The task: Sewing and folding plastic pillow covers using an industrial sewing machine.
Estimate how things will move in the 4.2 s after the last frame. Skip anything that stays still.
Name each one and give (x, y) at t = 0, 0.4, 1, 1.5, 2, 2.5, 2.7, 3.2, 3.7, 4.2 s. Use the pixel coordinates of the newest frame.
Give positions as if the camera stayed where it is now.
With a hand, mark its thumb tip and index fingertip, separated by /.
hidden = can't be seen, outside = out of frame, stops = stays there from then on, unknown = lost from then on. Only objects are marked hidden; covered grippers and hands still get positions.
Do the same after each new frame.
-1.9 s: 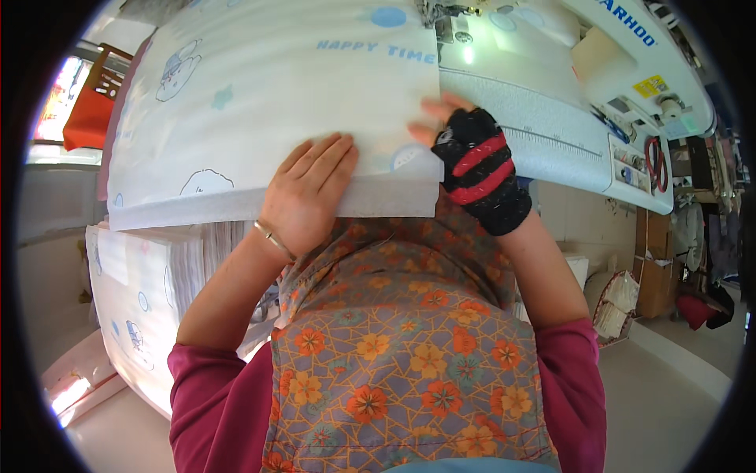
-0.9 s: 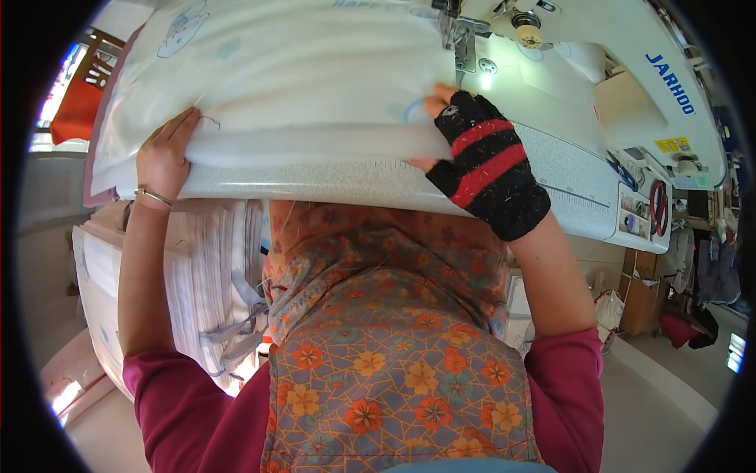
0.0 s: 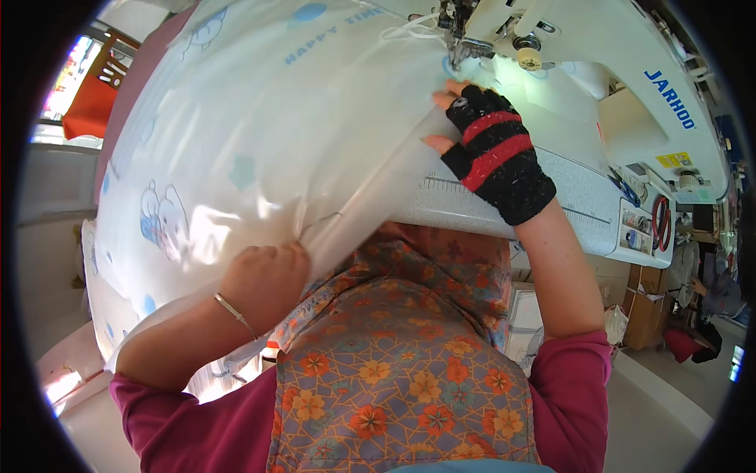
white plastic pillow cover with puppy print: (260, 136) (270, 181) (262, 227) (286, 215) (295, 223) (299, 209) (293, 196) (298, 202) (300, 197) (306, 201)
left hand: (281, 272)/(285, 244) (342, 297)/(341, 281) (417, 117)/(424, 101) (428, 105)/(441, 77) (430, 101)/(441, 81) (439, 116)/(443, 84) (441, 121)/(443, 91) (435, 129)/(443, 92) (432, 119)/(443, 83) (432, 127)/(441, 86)
right hand: (439, 136)/(446, 97) (460, 154)/(467, 124) (371, 257)/(371, 233) (392, 284)/(393, 258) (416, 261)/(419, 237) (413, 277)/(415, 242) (411, 273)/(417, 226) (438, 257)/(433, 216) (401, 189)/(387, 165) (394, 231)/(394, 206)

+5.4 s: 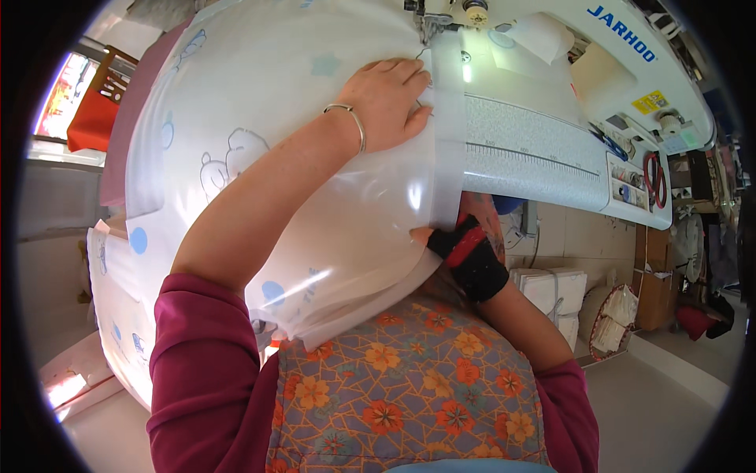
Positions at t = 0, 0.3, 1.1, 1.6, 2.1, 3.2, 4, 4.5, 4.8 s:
white plastic pillow cover with puppy print: (289, 148) (286, 130) (302, 107) (291, 111) (296, 112) (286, 109) (288, 59) (283, 40) (277, 49)
left hand: (424, 107)/(423, 76) (427, 104)/(423, 76) (415, 142)/(422, 105) (419, 152)/(421, 102) (357, 210)/(374, 170) (300, 202)/(318, 173) (191, 157)/(212, 124) (198, 140)/(220, 113) (204, 149)/(222, 122)
right hand: (416, 231)/(423, 195) (410, 229)/(427, 178) (419, 209)/(422, 174) (430, 204)/(433, 177) (483, 180)/(482, 167) (442, 143)/(433, 118) (418, 128)/(417, 97) (413, 103)/(416, 66) (408, 106)/(410, 67)

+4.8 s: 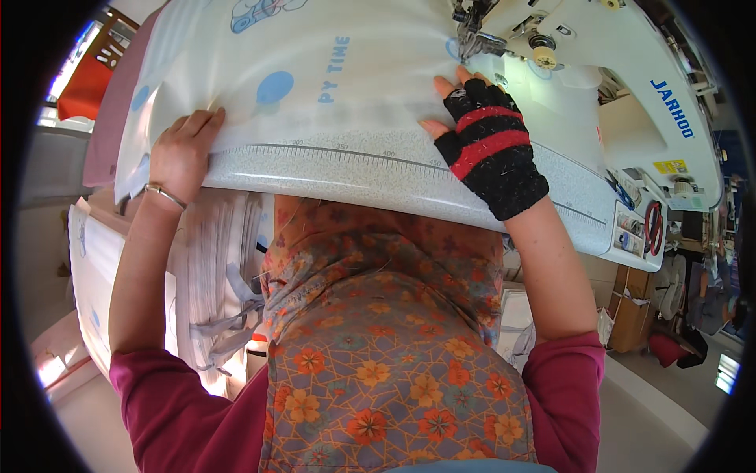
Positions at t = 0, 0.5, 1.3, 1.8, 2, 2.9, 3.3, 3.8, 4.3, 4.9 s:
white plastic pillow cover with puppy print: (295, 35) (268, 99) (259, 183) (266, 174) (271, 151) (274, 123) (282, 104) (285, 107) (297, 99) (304, 105)
left hand: (197, 141)/(220, 112) (262, 257)/(279, 227) (364, 302)/(389, 282) (437, 96)/(441, 79) (444, 118)/(450, 80) (437, 135)/(446, 94) (450, 119)/(456, 82) (441, 141)/(450, 100) (446, 166)/(455, 124) (400, 213)/(429, 182)
right hand: (433, 125)/(442, 82) (439, 124)/(450, 86) (414, 255)/(416, 232) (401, 241)/(402, 222) (406, 242)/(406, 217) (402, 260)/(420, 220) (411, 239)/(417, 217) (418, 240)/(428, 217) (427, 239)/(433, 208) (471, 229)/(473, 210)

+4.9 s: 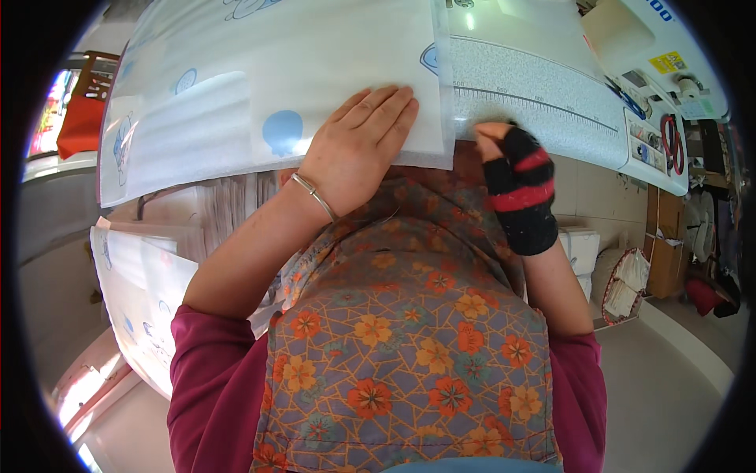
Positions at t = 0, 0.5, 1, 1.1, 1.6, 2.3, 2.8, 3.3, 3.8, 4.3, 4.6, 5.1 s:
white plastic pillow cover with puppy print: (272, 59) (264, 41) (263, 9) (263, 4) outside (228, 105) (236, 123) (264, 142) (267, 146) (267, 122) (273, 115) (276, 102)
left hand: (388, 139)/(410, 102) (282, 142)/(298, 106) (255, 84)/(278, 58) (257, 72)/(280, 46) (268, 27)/(290, 5) (324, 116)/(314, 122) (396, 28)/outside (422, 30)/(421, 0) (412, 23)/(417, 1) (401, 22)/(413, 11) (392, 13)/(410, 6) (389, 5)/outside
right hand: (468, 145)/(464, 124) (459, 143)/(434, 124) (419, 113)/(423, 65) (417, 102)/(423, 54) (414, 51)/(420, 9) (385, 144)/(384, 132) (315, 170)/(310, 158) (390, 190)/(382, 161) (395, 190)/(395, 178) (398, 193)/(392, 172) (398, 188)/(391, 167) (403, 181)/(393, 164)

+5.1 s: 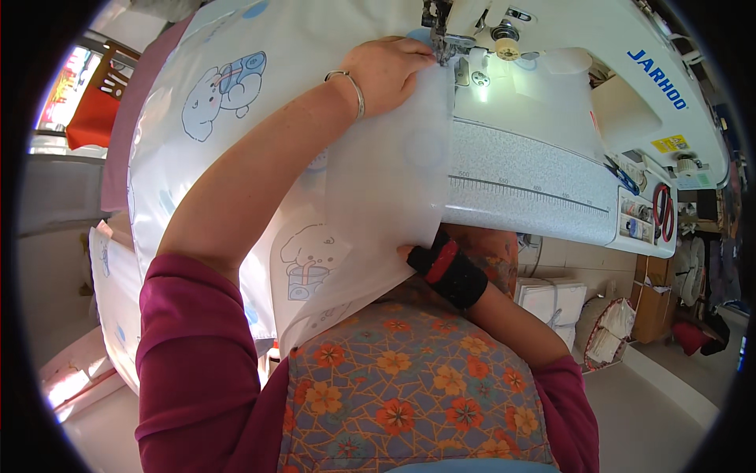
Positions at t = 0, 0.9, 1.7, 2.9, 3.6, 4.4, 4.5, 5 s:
white plastic pillow cover with puppy print: (289, 160) (416, 219) (432, 240) (381, 205) (388, 189) (357, 143) (350, 151) (360, 167)
left hand: (408, 71)/(429, 62) (435, 141)/(431, 86) (439, 121)/(436, 76) (373, 112)/(389, 68) (178, 292)/(193, 271) (144, 133)/(161, 126) (161, 176)/(175, 166) (224, 105)/(210, 79)
right hand: (402, 249)/(394, 231) (585, 107)/(580, 92) (480, 155)/(463, 136) (479, 109)/(450, 90) (469, 112)/(447, 90) (453, 123)/(441, 90) (455, 118)/(441, 87) (487, 123)/(484, 91)

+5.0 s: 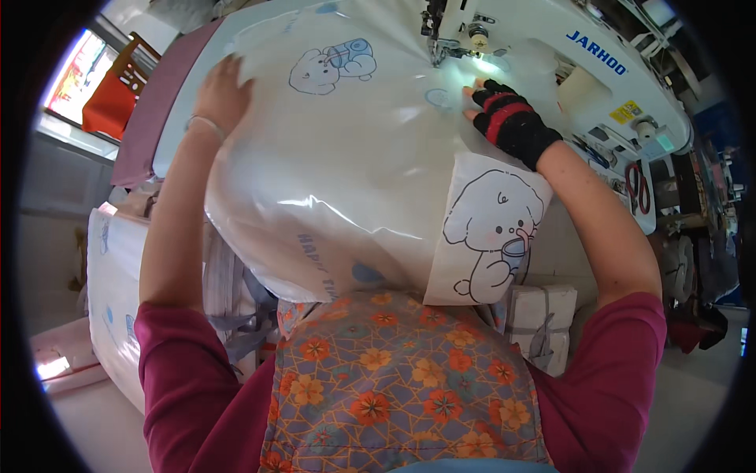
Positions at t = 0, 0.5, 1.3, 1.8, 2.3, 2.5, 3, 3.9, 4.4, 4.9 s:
white plastic pillow cover with puppy print: (366, 148) (365, 139) (370, 153) (371, 153) (360, 133) (360, 123) (350, 110) (362, 87) (367, 68) (381, 59)
left hand: (255, 88)/(245, 66) (317, 106)/(299, 76) (308, 69)/(299, 53) (416, 129)/(401, 87) (411, 118)/(397, 78) (414, 106)/(405, 68) unknown
right hand: (471, 113)/(467, 89) (472, 104)/(447, 86) (541, 223)/(551, 228) (514, 120)/(514, 94) (464, 151)/(447, 136) (466, 147)/(443, 130) (468, 126)/(446, 111) (476, 120)/(454, 106) (466, 115)/(449, 96) (470, 115)/(455, 96)

